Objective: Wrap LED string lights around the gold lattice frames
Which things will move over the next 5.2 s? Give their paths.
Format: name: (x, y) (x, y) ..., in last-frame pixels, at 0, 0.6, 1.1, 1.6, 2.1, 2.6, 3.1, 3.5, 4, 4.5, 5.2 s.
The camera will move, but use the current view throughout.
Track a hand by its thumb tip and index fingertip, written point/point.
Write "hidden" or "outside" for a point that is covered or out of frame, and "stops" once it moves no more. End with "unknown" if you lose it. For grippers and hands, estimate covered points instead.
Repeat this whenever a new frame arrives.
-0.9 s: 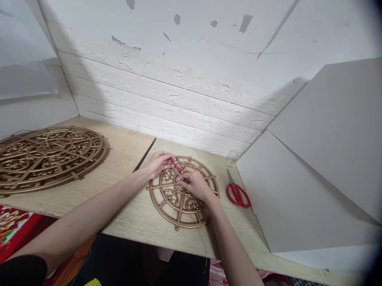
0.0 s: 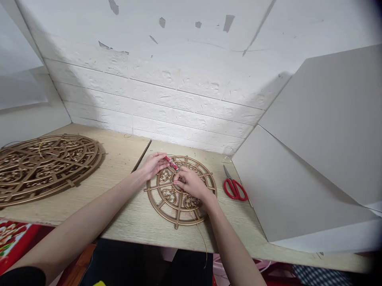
thin yellow LED lead wire: (199, 231) (195, 229) (192, 215) (195, 212) (192, 204) (193, 205) (194, 206) (194, 207) (191, 205) stops
left hand: (167, 155)/(166, 155) (167, 155)/(166, 155) (164, 154)/(165, 153) (164, 154)/(164, 153) (165, 154)/(165, 154) (165, 155)/(165, 155) (165, 155)/(164, 155) (165, 155)/(164, 155) (165, 155)/(163, 156) (166, 154)/(163, 155) (161, 150)/(158, 150)
right hand: (176, 182)/(175, 183) (172, 181)/(170, 181) (179, 174)/(180, 160) (183, 170)/(183, 169) (182, 169)/(181, 169) (180, 169)/(180, 170) (180, 168)/(180, 170) (179, 167)/(179, 170) (179, 168)/(178, 169) (178, 171)/(176, 171) (179, 178)/(178, 180)

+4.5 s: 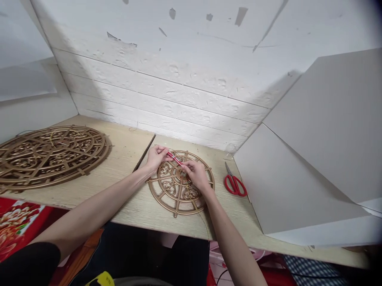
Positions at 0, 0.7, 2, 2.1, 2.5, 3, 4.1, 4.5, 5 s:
red battery pack: (175, 158) (172, 152) (170, 165) (170, 165) (170, 164) (172, 168) stops
thin yellow LED lead wire: (194, 198) (192, 197) (194, 199) (194, 199) (193, 194) (194, 183) (192, 179) stops
left hand: (170, 148)/(167, 149) (166, 144)/(163, 144) (181, 152)/(178, 154) (181, 154)/(179, 156) (180, 153)/(179, 156) (184, 159)/(184, 159) (185, 161)/(188, 156) stops
right hand: (182, 165)/(180, 165) (183, 172)/(181, 173) (184, 172)/(182, 170) (185, 169)/(184, 163) (186, 164)/(190, 161) (188, 164)/(191, 162) (186, 164)/(186, 159) stops

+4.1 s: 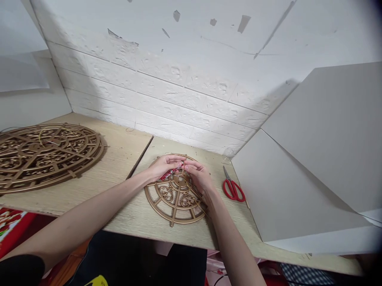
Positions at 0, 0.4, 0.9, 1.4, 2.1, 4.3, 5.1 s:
thin yellow LED lead wire: (190, 184) (190, 184) (189, 184) (189, 184) (187, 183) (184, 173) (183, 173)
left hand: (184, 165)/(187, 160) (183, 165)/(186, 159) (182, 164)/(185, 160) (182, 164)/(184, 160) (182, 163)/(184, 161) (181, 159)/(179, 160) (182, 159)/(179, 160)

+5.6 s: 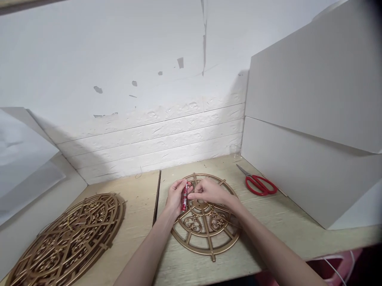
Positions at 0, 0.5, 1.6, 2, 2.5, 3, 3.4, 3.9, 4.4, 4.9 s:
thin yellow LED lead wire: (194, 191) (191, 193) (185, 201) (184, 200) hidden hidden hidden (186, 194) (192, 200) (193, 198)
left hand: (188, 181)/(186, 182) (186, 181)/(184, 182) (180, 178)/(178, 181) stops
right hand: (187, 196)/(199, 201) (184, 193)/(187, 199) (181, 208)/(184, 211) (180, 212)/(184, 215) (183, 210)/(185, 212) (182, 211)/(184, 210) (182, 211)/(184, 210) (182, 201)/(185, 203) (197, 201)/(201, 200) (199, 199)/(197, 199)

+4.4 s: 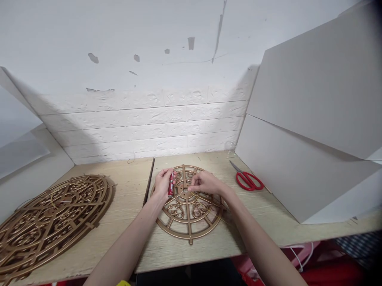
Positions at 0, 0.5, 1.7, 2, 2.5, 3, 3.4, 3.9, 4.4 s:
red battery pack: (172, 184) (172, 184) (167, 180) (165, 177) (177, 184) (180, 185) (182, 188) (180, 185) (175, 181)
thin yellow LED lead wire: (184, 188) (186, 186) (203, 167) (206, 171) (189, 178) (190, 180) (191, 182) (190, 175) (181, 184)
left hand: (176, 168)/(173, 171) (176, 168)/(173, 171) (170, 165)/(167, 168) (166, 160)/(164, 162) (185, 170)/(185, 165) (188, 173)/(188, 167) (188, 174)/(189, 170) (185, 171)/(184, 169) (175, 166)/(172, 165)
right hand: (189, 190)/(193, 189) (191, 188)/(190, 188) (217, 151)/(217, 150) (209, 154)/(208, 154) (187, 170)/(186, 172) (188, 171)/(186, 173) (188, 173)/(187, 176) (192, 165)/(190, 168) (182, 182)/(186, 187)

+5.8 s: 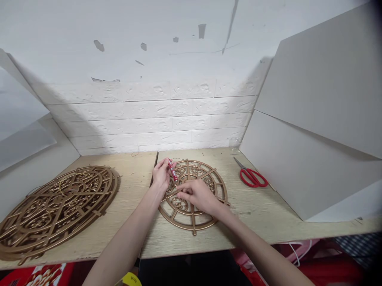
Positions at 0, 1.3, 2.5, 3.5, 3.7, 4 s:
thin yellow LED lead wire: (175, 188) (221, 202) (198, 186) (194, 188) stops
right hand: (178, 195)/(175, 193) (234, 212)/(233, 215) (198, 175)/(196, 173) (190, 172)/(188, 168) (191, 174)/(188, 164) (190, 175)/(190, 171)

